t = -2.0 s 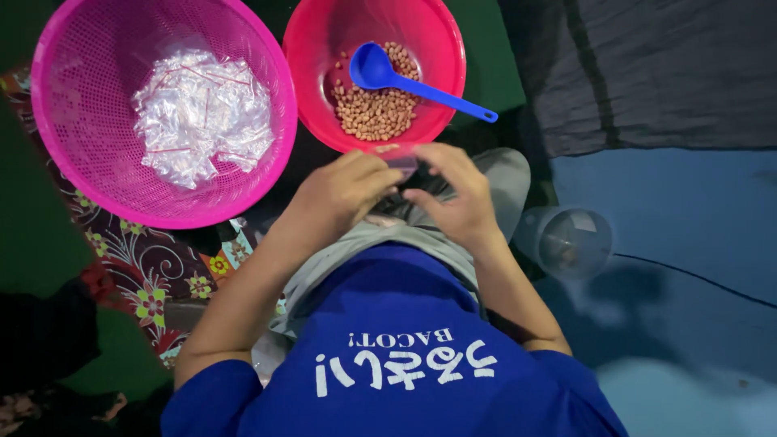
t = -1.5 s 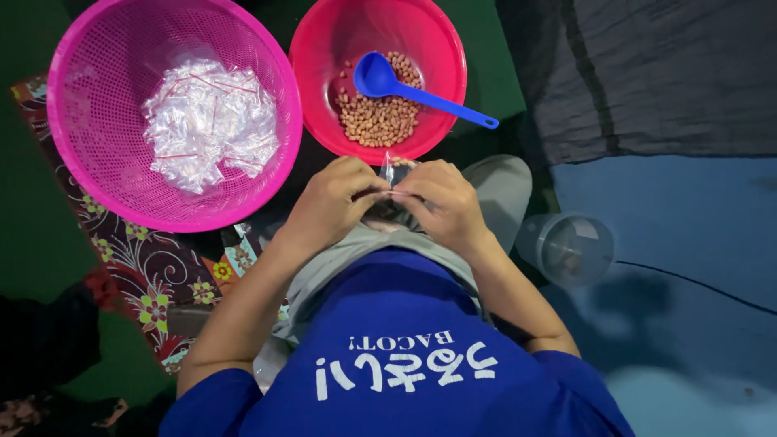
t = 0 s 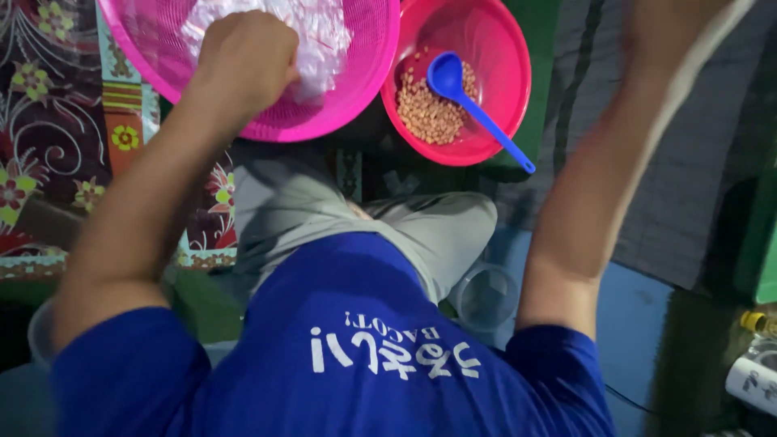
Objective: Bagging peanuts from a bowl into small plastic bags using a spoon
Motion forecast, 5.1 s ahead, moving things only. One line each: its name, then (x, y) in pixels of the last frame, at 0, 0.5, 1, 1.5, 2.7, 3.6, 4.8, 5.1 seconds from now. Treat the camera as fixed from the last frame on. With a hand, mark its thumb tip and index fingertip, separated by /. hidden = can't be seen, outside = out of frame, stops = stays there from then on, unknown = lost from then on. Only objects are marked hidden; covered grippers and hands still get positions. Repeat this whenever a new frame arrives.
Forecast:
blue plastic spoon: (474, 109) (474, 109) (474, 109) (474, 109) (474, 109) (490, 114) (559, 127) (512, 121)
small clear zip bag: hidden (401, 167) (418, 182) (436, 163) (426, 184) (425, 191) (453, 98) (458, 97)
left hand: (283, 67)/(280, 68) (404, 168)/(403, 163) (421, 180)/(416, 178) (423, 167)/(425, 146) (422, 186)/(420, 180) (421, 204)/(408, 199) (445, 97)/(433, 101) (459, 95)/(446, 84)
right hand: outside (391, 182)/(407, 144) (412, 197)/(431, 144) (449, 165)/(464, 153) (428, 192)/(433, 192) (537, 148)/(538, 137) (635, 182)/(625, 168) (567, 197)/(562, 182)

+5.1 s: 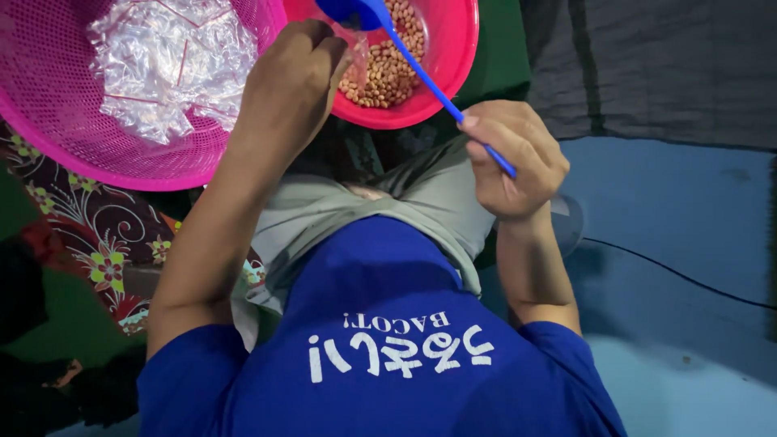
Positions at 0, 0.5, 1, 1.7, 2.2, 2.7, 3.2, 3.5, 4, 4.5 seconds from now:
blue plastic spoon: (413, 63) (428, 47) (424, 41) stops
small clear zip bag: (353, 58) (350, 56) (412, 121) (394, 160) (375, 158) (360, 162) outside hidden hidden hidden
left hand: (351, 57)/(336, 49) (359, 56)/(341, 51) (396, 134)/(399, 126) (387, 155)/(391, 153) (371, 155)/(375, 149) (357, 172)/(352, 150) (190, 106)/(185, 85) (190, 100)/(203, 103) (194, 82)/(203, 87) (214, 114)/(210, 99)
right hand: (475, 144)/(470, 124) (494, 71)/(489, 57) (408, 144)/(429, 106) (397, 157)/(401, 156) (382, 155)/(384, 152) (379, 148)/(378, 148) outside outside (339, 119)/(332, 98) (298, 158)/(306, 75)

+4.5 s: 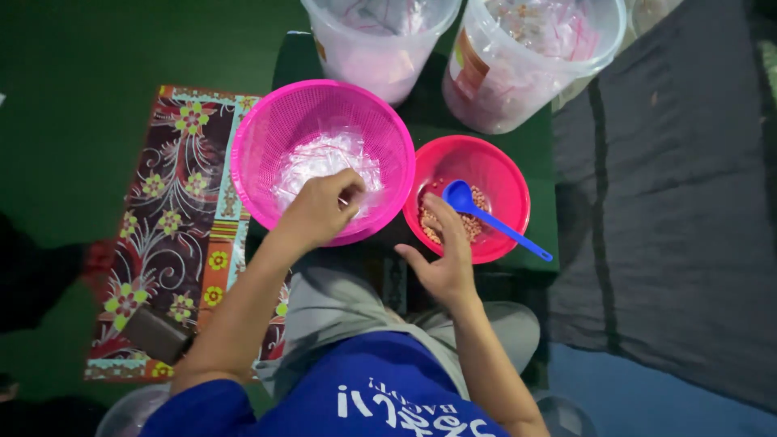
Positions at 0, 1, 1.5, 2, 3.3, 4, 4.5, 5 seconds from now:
blue plastic spoon: (489, 218) (489, 218) (489, 218) (489, 218) (489, 218) (485, 197) (480, 221) (520, 210)
small clear zip bag: (361, 198) (428, 254) (434, 259) (425, 255) (428, 295) (420, 275) (419, 239) (440, 194)
left hand: (359, 202)/(360, 194) (428, 263)/(430, 241) (424, 265)/(425, 262) (431, 282)/(426, 275) (428, 302)/(418, 297) (412, 280)/(400, 280) (418, 246)/(416, 241) (436, 203)/(428, 197)
right hand: (397, 245)/(427, 200) (435, 258)/(443, 243) (436, 260)/(451, 258) (428, 272)/(433, 267) (525, 260)/(541, 256) (505, 218)/(503, 211) (533, 231)/(521, 226) (581, 256)/(571, 244)

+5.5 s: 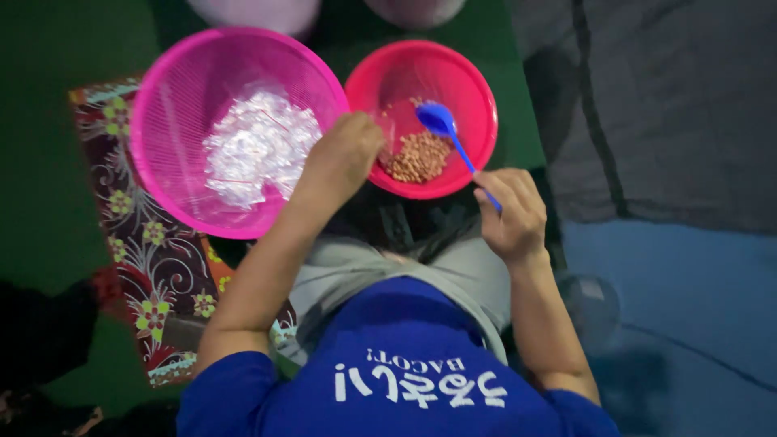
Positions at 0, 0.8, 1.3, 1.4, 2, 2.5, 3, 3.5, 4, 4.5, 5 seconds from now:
blue plastic spoon: (456, 146) (452, 138) (443, 141) (444, 145) (464, 152) (426, 126) stops
small clear zip bag: (385, 134) (387, 140) (389, 139) (388, 142) (399, 157) (436, 213) (422, 210) (761, 117) hidden hidden hidden
left hand: (381, 146)/(374, 150) (383, 143)/(378, 145) (383, 144)/(381, 148) (384, 143)/(380, 147) (398, 155)/(389, 149) (431, 220)/(445, 198) (421, 226)/(422, 224) (270, 191)/(264, 167) (268, 172)/(274, 175) (280, 181)/(270, 181) (298, 185)/(304, 172)
right hand: (475, 191)/(475, 179) (508, 177)/(500, 167) (490, 185)/(485, 176) (492, 188)/(486, 178) (515, 174)/(515, 161) (432, 227)/(439, 215) (423, 224)/(425, 223) (738, 174)/outside (419, 75)/(443, 26) (398, 219)/(400, 213) (363, 234)/(397, 164)

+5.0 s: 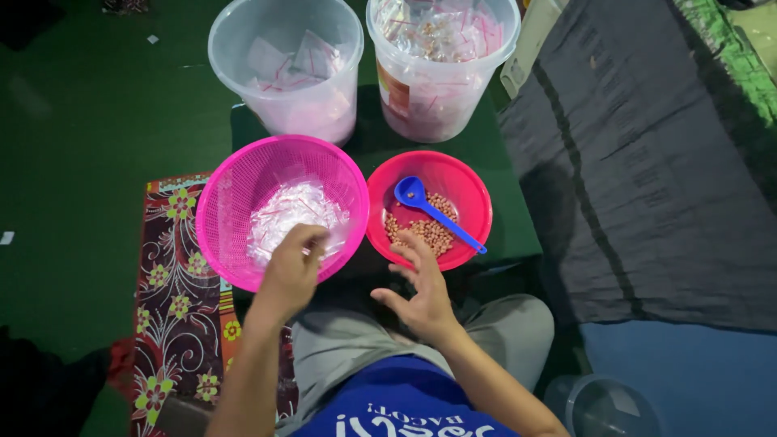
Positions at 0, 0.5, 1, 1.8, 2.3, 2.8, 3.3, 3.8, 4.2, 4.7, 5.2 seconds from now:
blue plastic spoon: (436, 214) (436, 214) (436, 214) (436, 214) (436, 214) (436, 214) (436, 214) (436, 214) (436, 214) (435, 215) (426, 200)
small clear zip bag: (325, 243) (401, 287) (439, 253) (411, 297) (405, 289) (416, 285) (410, 296) (418, 309) (415, 307) (406, 309) (404, 308)
left hand: (323, 244)/(330, 234) (389, 298)/(386, 264) (354, 251)/(351, 237) (401, 301)/(400, 301) (401, 288)/(405, 286) (409, 302)/(409, 296) (403, 288)/(402, 287) (407, 318)/(408, 316) (410, 315)/(402, 318) (398, 317)/(392, 319) (399, 320)/(395, 317)
right hand: (372, 289)/(405, 232) (417, 261)/(419, 257) (455, 250)/(455, 248) (413, 303)/(410, 280) (410, 281)/(420, 272) (412, 295)/(418, 290) (413, 296)/(415, 298) (432, 310)/(433, 306) (466, 252)/(483, 238) (468, 243)/(478, 236) (451, 211)/(451, 198)

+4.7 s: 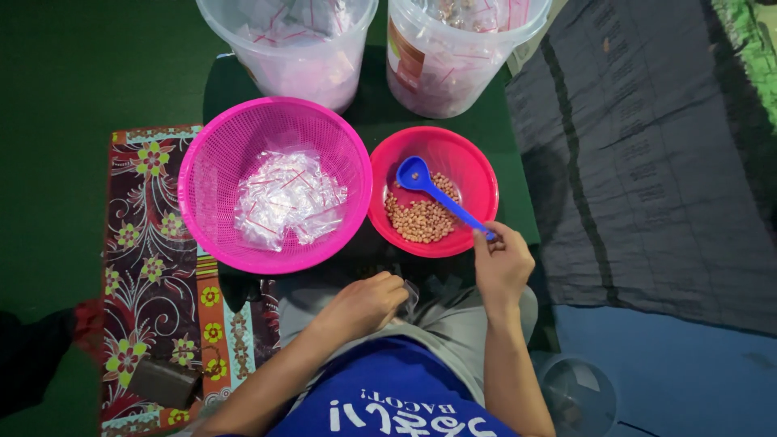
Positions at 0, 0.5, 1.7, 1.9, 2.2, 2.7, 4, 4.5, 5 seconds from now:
blue plastic spoon: (442, 198) (435, 183) (488, 185) (474, 193) (468, 193) (480, 200) (459, 213) stops
small clear zip bag: (408, 295) (404, 293) (414, 190) (418, 194) (413, 193) (413, 200) (439, 270) (693, 122) hidden
left hand: (399, 303)/(393, 305) (399, 305)/(395, 302) (408, 193)/(401, 195) (403, 193)/(406, 189) (400, 193)/(403, 189) (411, 199)/(403, 195) (406, 258)/(403, 240) (290, 229)/(294, 222) (287, 214)/(286, 211)
right hand: (476, 231)/(488, 225) (466, 199)/(466, 184) (544, 224)/(536, 211) (521, 230)/(512, 221) (508, 232)/(502, 223) (535, 222)/(525, 214) (463, 257)/(462, 259) (663, 122)/(692, 111) (398, 208)/(405, 188)

